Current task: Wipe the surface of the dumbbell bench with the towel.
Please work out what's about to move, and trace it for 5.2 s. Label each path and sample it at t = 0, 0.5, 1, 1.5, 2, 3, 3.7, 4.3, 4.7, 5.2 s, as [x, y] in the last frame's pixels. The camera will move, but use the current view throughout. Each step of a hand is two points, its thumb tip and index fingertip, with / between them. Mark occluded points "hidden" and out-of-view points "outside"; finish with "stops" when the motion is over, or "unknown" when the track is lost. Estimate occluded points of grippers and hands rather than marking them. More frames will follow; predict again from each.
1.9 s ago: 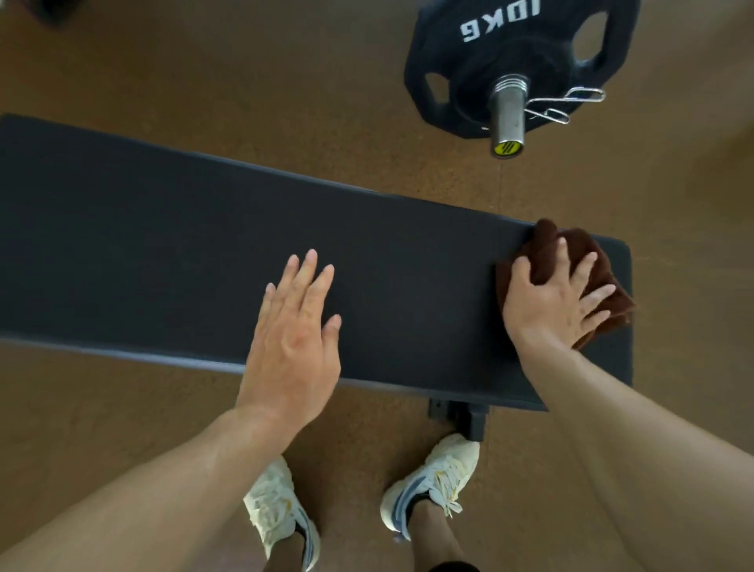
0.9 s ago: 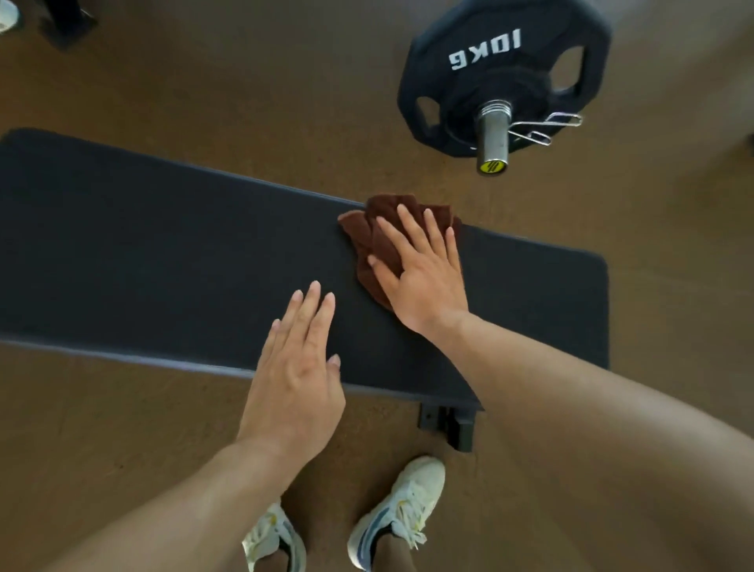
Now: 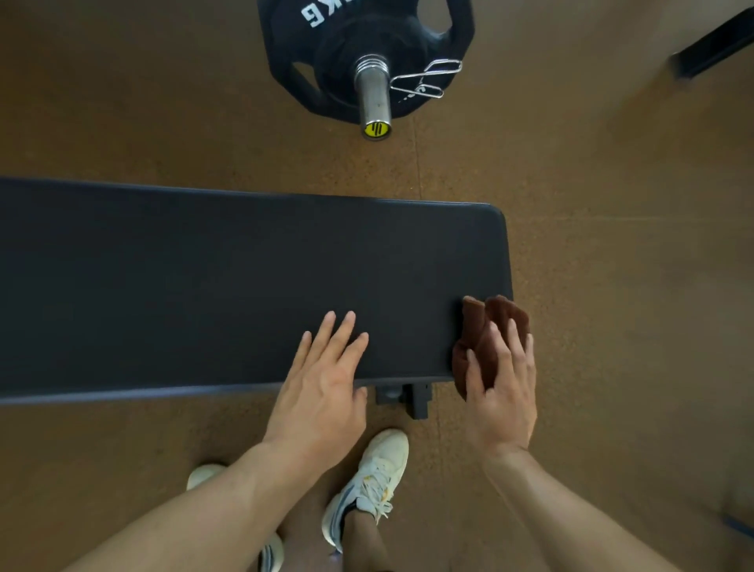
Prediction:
brown towel: [491, 342] [346, 238] [95, 282] outside outside [361, 368] [462, 317] [413, 328] [344, 283] [71, 258]
left hand: [364, 375]/[362, 317] [197, 346]/[189, 296] [13, 394]/outside outside outside [319, 393]/[340, 367] [370, 337]/[335, 344] [371, 337]/[338, 343] [178, 258]/[182, 280] [9, 223]/[13, 182]
right hand: [469, 354]/[488, 325] [305, 248]/[326, 203] [80, 324]/[59, 271] outside outside [401, 344]/[370, 327] [450, 292]/[490, 263] [384, 334]/[387, 290] [310, 251]/[354, 228] [18, 236]/[19, 190]

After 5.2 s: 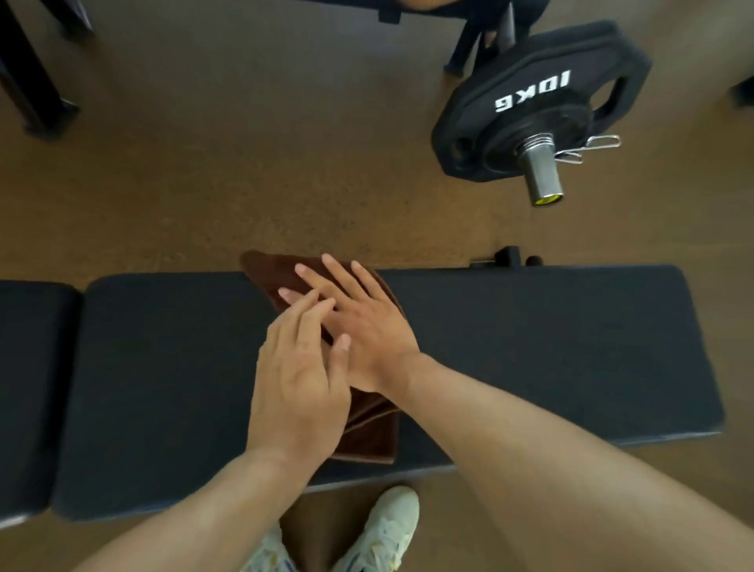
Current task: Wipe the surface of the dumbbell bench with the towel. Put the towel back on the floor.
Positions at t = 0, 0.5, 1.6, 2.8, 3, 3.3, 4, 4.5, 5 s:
brown towel: [342, 348] [655, 352] [251, 360] outside [35, 311] outside hidden hidden hidden
left hand: [345, 332]/[334, 291] [526, 398]/[495, 283] [160, 401]/[146, 345] outside outside outside unknown
right hand: [307, 332]/[290, 286] [680, 308]/[692, 284] [221, 323]/[249, 278] outside [9, 340]/[41, 299] outside unknown

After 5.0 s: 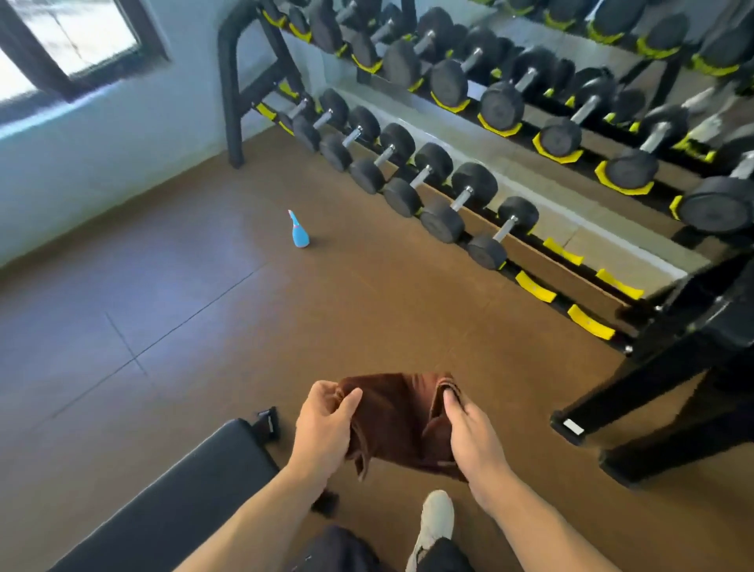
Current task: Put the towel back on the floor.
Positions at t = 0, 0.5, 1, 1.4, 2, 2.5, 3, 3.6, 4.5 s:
brown towel: [401, 420] [328, 298] [301, 179] [271, 136] [238, 117] [197, 98] [212, 83] [225, 81] [290, 202]
left hand: [356, 382]/[348, 388] [246, 304]/[250, 307] [300, 181]/[291, 176] [263, 125]/[265, 126] [228, 97]/[248, 116] [185, 100]/[177, 92] [206, 77]/[193, 61] [217, 79]/[217, 83] [282, 213]/[272, 212]
right hand: [446, 389]/[438, 390] [378, 276]/[370, 267] [301, 179]/[289, 158] [282, 134]/[279, 108] [241, 109]/[237, 104] [205, 90]/[202, 89] [211, 73]/[203, 71] [230, 72]/[236, 76] [308, 195]/[302, 191]

